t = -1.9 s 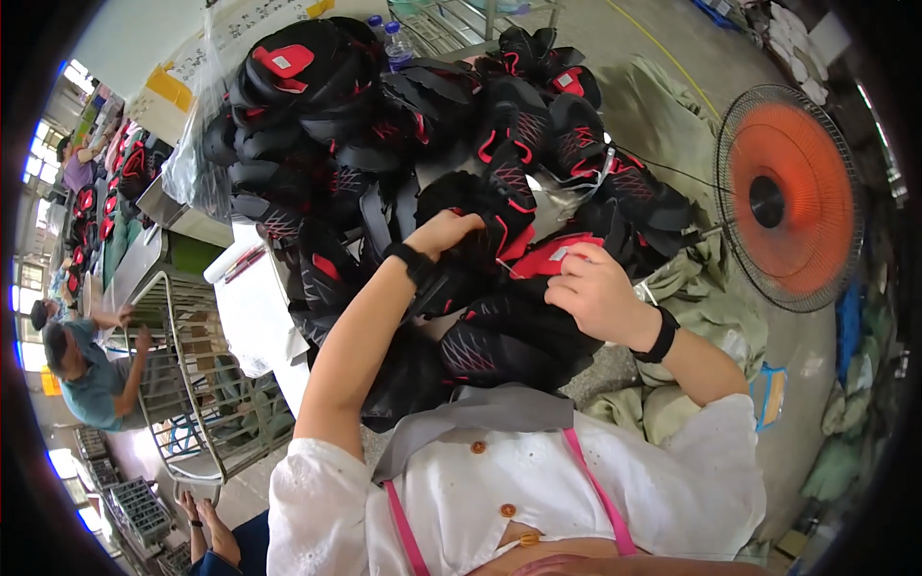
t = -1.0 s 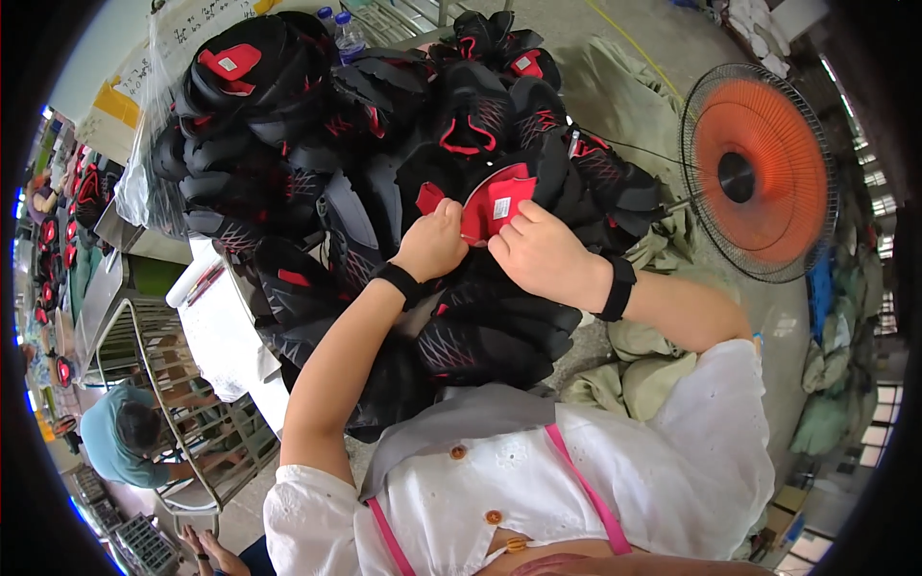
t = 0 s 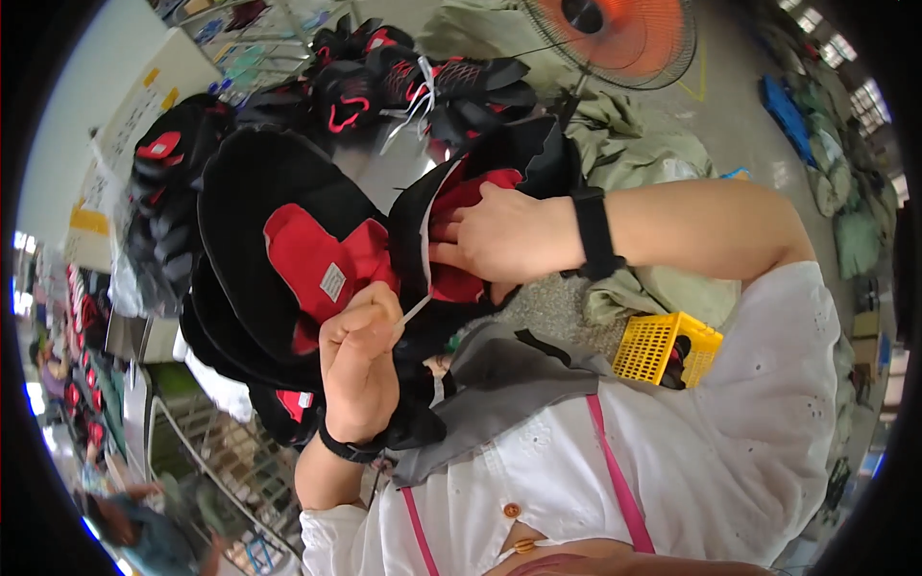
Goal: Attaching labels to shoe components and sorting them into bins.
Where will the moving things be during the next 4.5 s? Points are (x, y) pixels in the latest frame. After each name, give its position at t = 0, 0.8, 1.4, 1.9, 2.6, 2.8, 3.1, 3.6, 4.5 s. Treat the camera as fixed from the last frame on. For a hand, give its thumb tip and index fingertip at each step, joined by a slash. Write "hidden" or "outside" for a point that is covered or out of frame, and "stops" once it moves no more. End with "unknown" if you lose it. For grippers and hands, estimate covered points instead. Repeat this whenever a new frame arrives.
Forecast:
bundle of black and red shoe uppers: (377, 259) (504, 457) (516, 503) (519, 514) (535, 502) (518, 493) (527, 475) (544, 473) (531, 484)
left hand: (385, 330)/(380, 355) (527, 472)/(530, 479) (536, 525)/(545, 535) (565, 522)/(567, 526) (567, 507)/(554, 506) (557, 514)/(536, 519) (560, 471)/(541, 469) (568, 502)/(554, 491) (559, 460)/(564, 465)
right hand: (503, 298)/(439, 254) (549, 450)/(544, 444) (555, 427)/(535, 436) (546, 478)/(537, 480) (554, 487)/(558, 470) (544, 485)/(544, 472) (542, 479)/(544, 465) (537, 444)/(530, 446) (530, 433)/(533, 427)

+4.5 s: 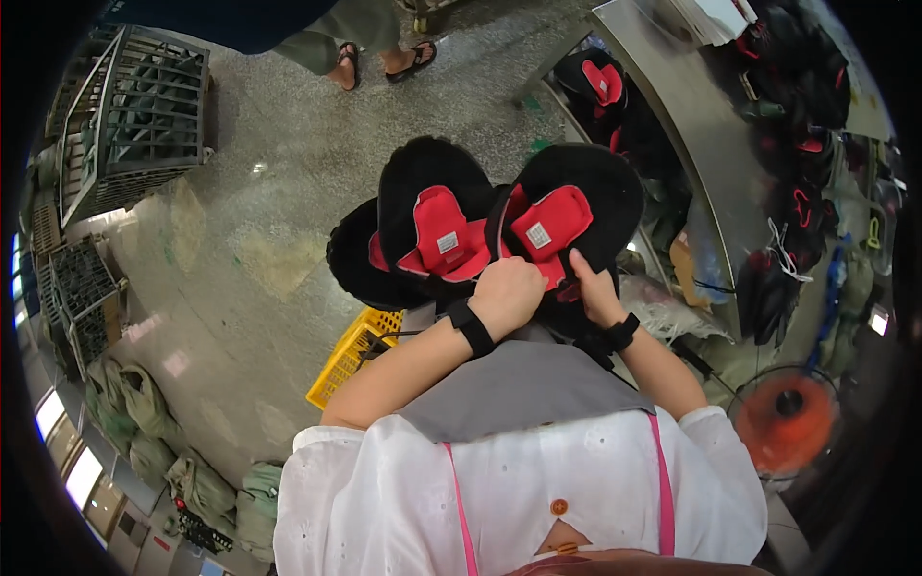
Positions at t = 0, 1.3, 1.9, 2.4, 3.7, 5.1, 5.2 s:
bundle of black and red shoe uppers: (483, 233) (555, 135) (543, 108) (532, 106) (547, 123) (553, 128) (558, 124)
left hand: (546, 285)/(524, 288) (540, 182)/(543, 170) (525, 164)/(521, 159) (516, 142)/(508, 144) (525, 189)/(525, 186) (514, 175)/(515, 173) (516, 173)/(517, 170)
right hand: (569, 254)/(561, 256) (551, 196)/(550, 195) (548, 152)/(549, 156) (527, 160)/(526, 147) (552, 166)/(550, 167) (648, 186)/(630, 176) (655, 185)/(638, 175)

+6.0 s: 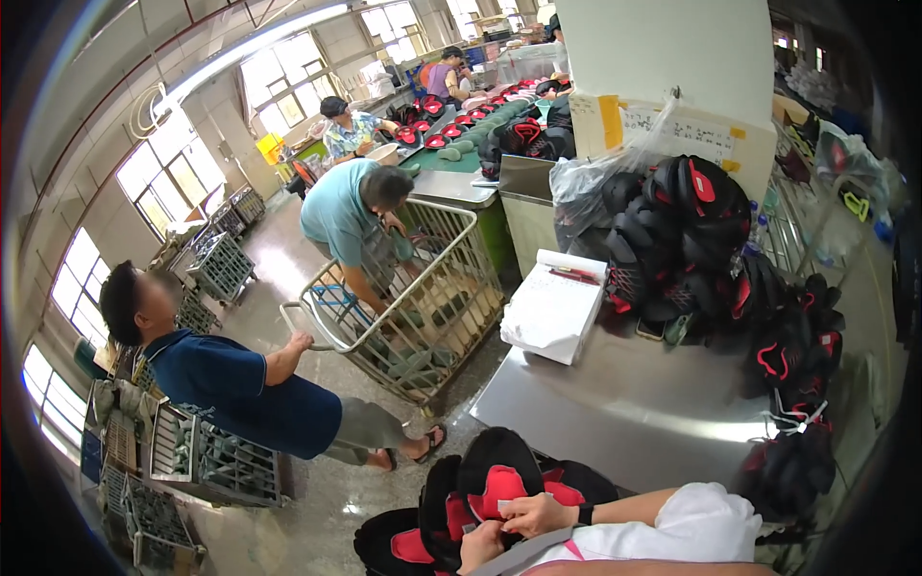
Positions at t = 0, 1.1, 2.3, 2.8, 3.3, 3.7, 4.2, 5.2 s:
bundle of black and red shoe uppers: (483, 501) (485, 524) (452, 536) (402, 544) (385, 567) (388, 565) (416, 567) hidden
small dark thread snips: hidden hidden (692, 389) (434, 558) outside outside (406, 563) hidden
left hand: (486, 526)/(487, 523) (489, 549)/(492, 549) (441, 549)/(447, 555) (417, 544)/(420, 545) (405, 566)/(408, 567) (410, 572)/(415, 575) (429, 575)/outside unknown
right hand: (513, 525)/(507, 527) (689, 361)/(698, 343) (700, 394)/(702, 390) (422, 539)/(424, 558) (411, 570)/outside (406, 570)/outside (400, 553)/(399, 564) (660, 399)/(673, 370)

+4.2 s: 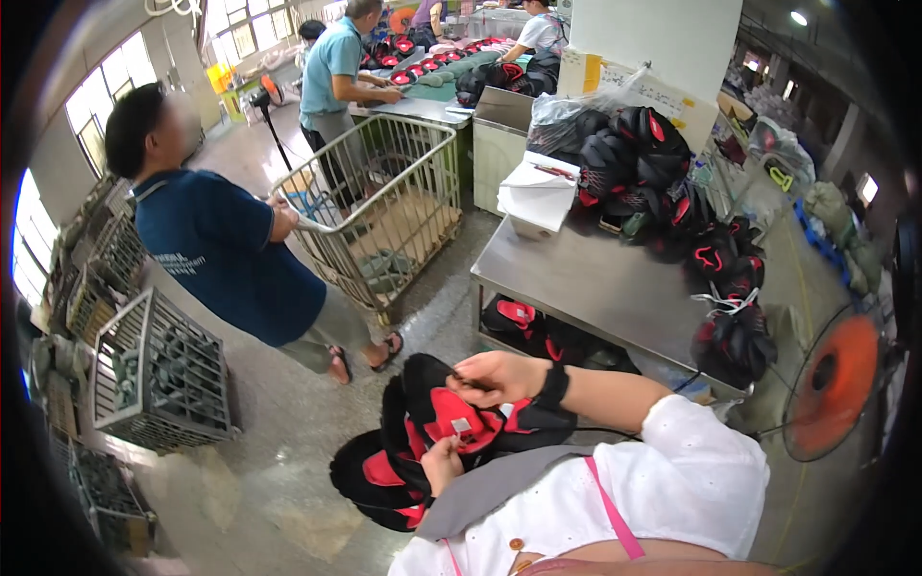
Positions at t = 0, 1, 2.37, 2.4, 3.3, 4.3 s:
bundle of black and red shoe uppers: (439, 432) hidden (319, 496) (310, 494) (140, 330) (168, 202)
right hand: (463, 370)/(461, 387) (629, 264)/(636, 246) (217, 359)/(231, 392) (223, 386)/(232, 408) (149, 310)/(147, 308) (175, 203)/(176, 202)

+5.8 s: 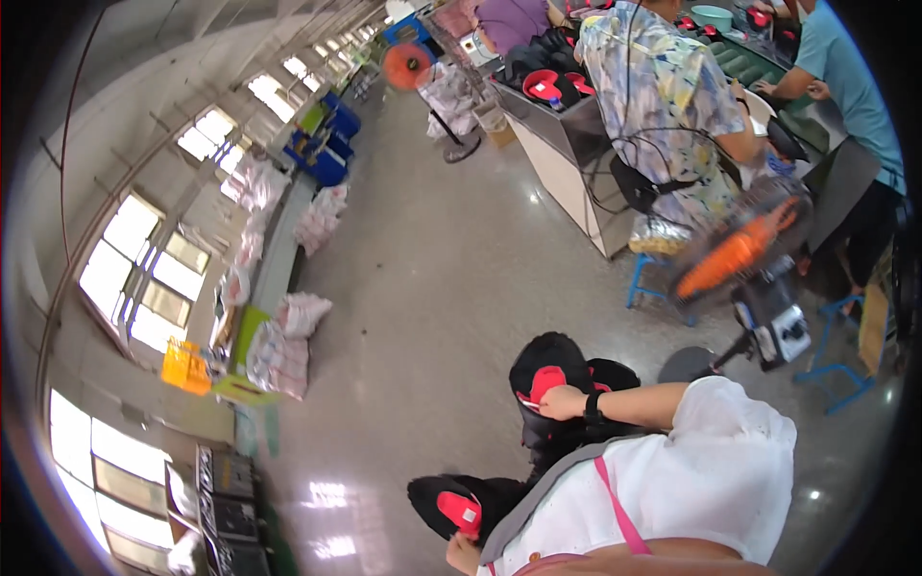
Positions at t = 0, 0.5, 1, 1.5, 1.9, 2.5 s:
bundle of black and red shoe uppers: (533, 432) (444, 311) (423, 86) outside outside (578, 67)
left hand: (462, 537)/(471, 538) (375, 394)/(385, 395) (356, 122)/(363, 126) outside outside (583, 68)/(585, 71)
right hand: (538, 413)/(544, 414) (439, 288)/(446, 294) (440, 63)/(448, 69) outside outside (572, 60)/(575, 66)

